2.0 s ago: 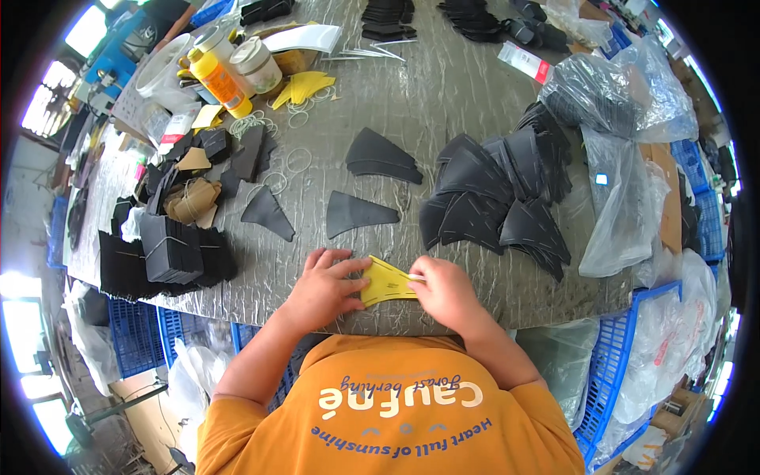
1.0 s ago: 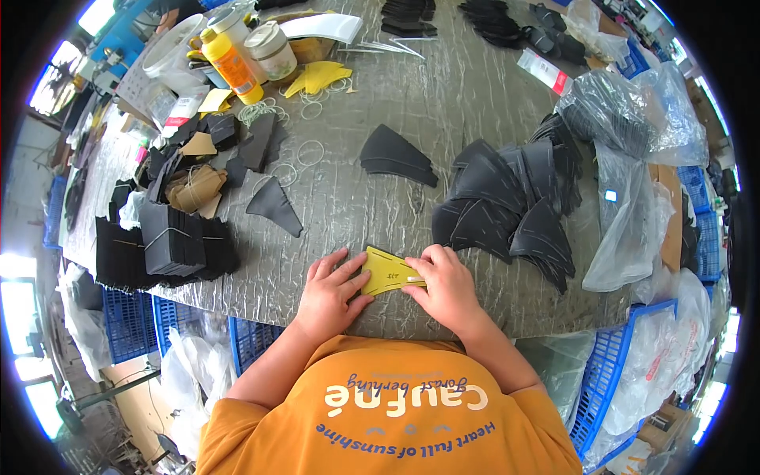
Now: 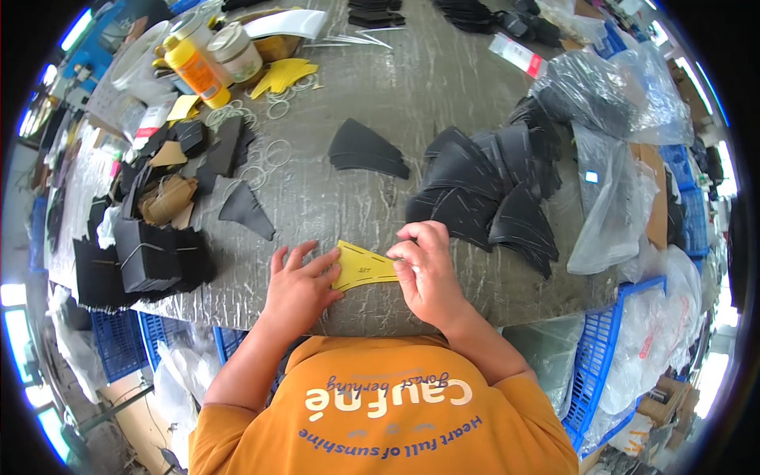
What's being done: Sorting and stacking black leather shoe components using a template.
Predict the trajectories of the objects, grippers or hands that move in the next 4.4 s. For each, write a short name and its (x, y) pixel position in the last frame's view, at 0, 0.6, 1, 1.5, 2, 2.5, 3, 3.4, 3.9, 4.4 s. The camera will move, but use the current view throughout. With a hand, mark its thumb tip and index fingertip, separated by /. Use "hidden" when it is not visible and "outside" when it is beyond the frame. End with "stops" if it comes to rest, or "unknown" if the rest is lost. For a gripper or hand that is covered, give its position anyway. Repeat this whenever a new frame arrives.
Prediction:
yellow pattern template: (360, 267) (362, 261) (361, 263) (360, 265) (361, 267) (485, 200) (368, 262) (358, 263) (359, 261) (356, 256)
white marking pen: (400, 261) (359, 286) (426, 263) (383, 252) (386, 260) (392, 259) (399, 257) (386, 271) (391, 268) (371, 275)
black leather piece: (365, 142) (365, 142) (365, 142) (365, 142) (365, 142) (366, 148) (340, 263) hidden hidden hidden
right hand: (390, 261)/(394, 251) (354, 290)/(356, 287) (417, 265)/(420, 263) (375, 255)/(377, 254) (388, 266)/(389, 255) (506, 224)/(511, 223) (393, 263)/(392, 252) (382, 276)/(377, 253) (385, 271)/(380, 248) (360, 278)/(366, 275)

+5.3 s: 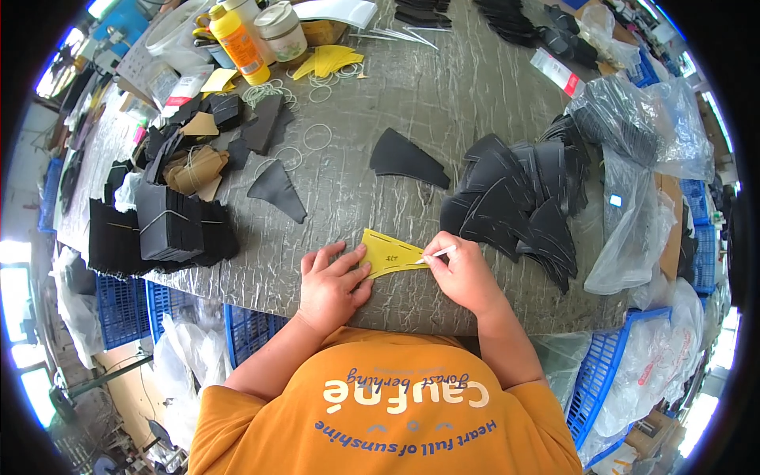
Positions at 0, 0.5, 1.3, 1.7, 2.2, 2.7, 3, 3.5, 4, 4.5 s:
yellow pattern template: (388, 255) (391, 255) (392, 254) (387, 253) (510, 212) (391, 264) stops
white marking pen: (437, 254) (444, 249) (441, 247) (412, 244) (544, 231) (423, 262) (415, 289) (419, 282) (420, 280) (442, 267)
black leather piece: (405, 158) (405, 158) (405, 158) (405, 158) (407, 159) (400, 287) hidden hidden hidden hidden
left hand: (362, 284)/(366, 269) (362, 285)/(364, 270) (364, 285)/(365, 270) (361, 283)/(363, 268) (381, 200)/(386, 172) (365, 306)/(365, 282) (367, 299)/(372, 284) (372, 299)/(376, 284) (365, 296)/(375, 278) (361, 295)/(373, 273)
right hand: (425, 257)/(430, 258) (434, 254)/(439, 254) (429, 252)/(432, 250) (419, 247)/(420, 237) (535, 228)/(540, 228) (415, 268)/(416, 258) (409, 294)/(414, 273) (413, 290)/(415, 267) (412, 290)/(416, 266) (422, 271)/(425, 272)

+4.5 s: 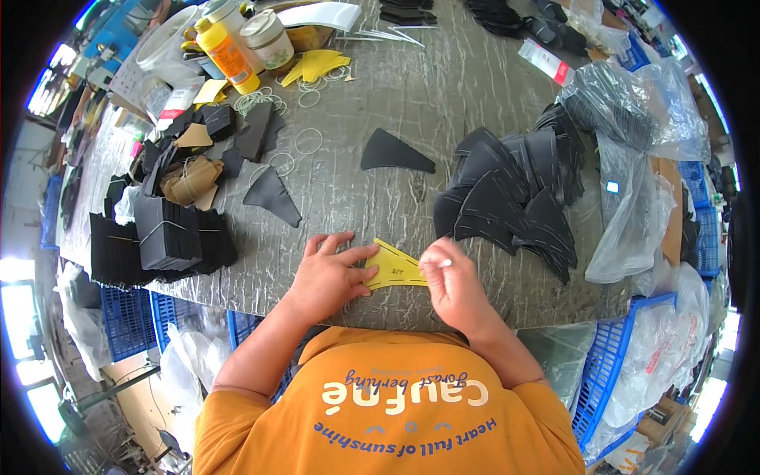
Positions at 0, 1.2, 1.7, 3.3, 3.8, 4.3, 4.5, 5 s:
yellow pattern template: (393, 267) (393, 266) (392, 267) (404, 244) (390, 273) stops
white marking pen: (438, 264) (423, 277) (426, 259) (444, 253) (416, 285) stops
black leather piece: (394, 153) (394, 153) (394, 153) (368, 237) hidden hidden hidden hidden
left hand: (360, 296)/(371, 273) (361, 296)/(372, 274) (361, 295)/(370, 273) (355, 275)/(359, 253) (369, 302)/(374, 287) (367, 298)/(372, 284) (363, 297)/(370, 283) (358, 296)/(370, 276)
right hand: (419, 269)/(422, 269) (412, 280)/(419, 279) (412, 261)/(419, 261) (434, 254)/(438, 245) (408, 294)/(411, 269) stops

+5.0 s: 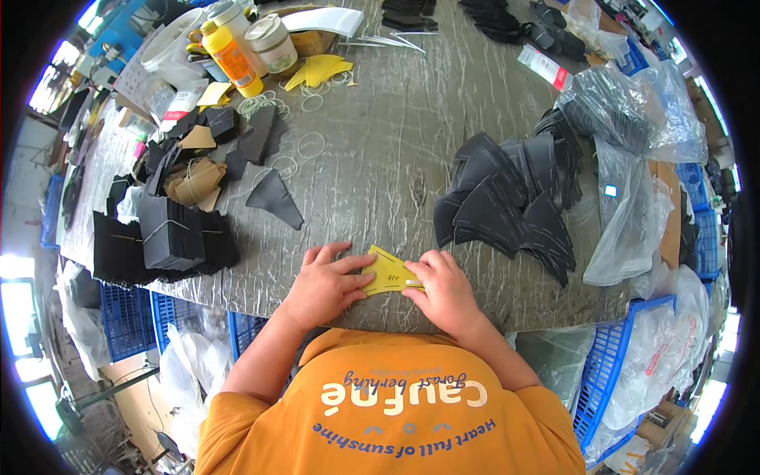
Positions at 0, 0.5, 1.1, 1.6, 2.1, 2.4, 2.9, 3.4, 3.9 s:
yellow pattern template: (388, 272) (383, 267) (394, 274) (385, 275) (395, 272) (389, 268) (341, 213) (332, 217) (332, 217)
white marking pen: (413, 283) (394, 289) (450, 280) (395, 254) (444, 261) (428, 246) (399, 220) (372, 196) (372, 196)
left hand: (358, 299)/(369, 279) (357, 300)/(370, 279) (357, 300)/(369, 279) (358, 301)/(368, 280) (356, 298)/(367, 276) (347, 296)/(350, 270) (312, 245)/(318, 236) (322, 239)/(324, 232) (440, 228)/(436, 185)
right hand: (407, 293)/(409, 269) (382, 295)/(387, 289) (441, 281)/(446, 280) (390, 257)/(393, 256) (440, 271)/(442, 268) (408, 266)/(411, 257) (357, 205)/(356, 201) (540, 197)/(551, 189) (522, 238)/(532, 217)

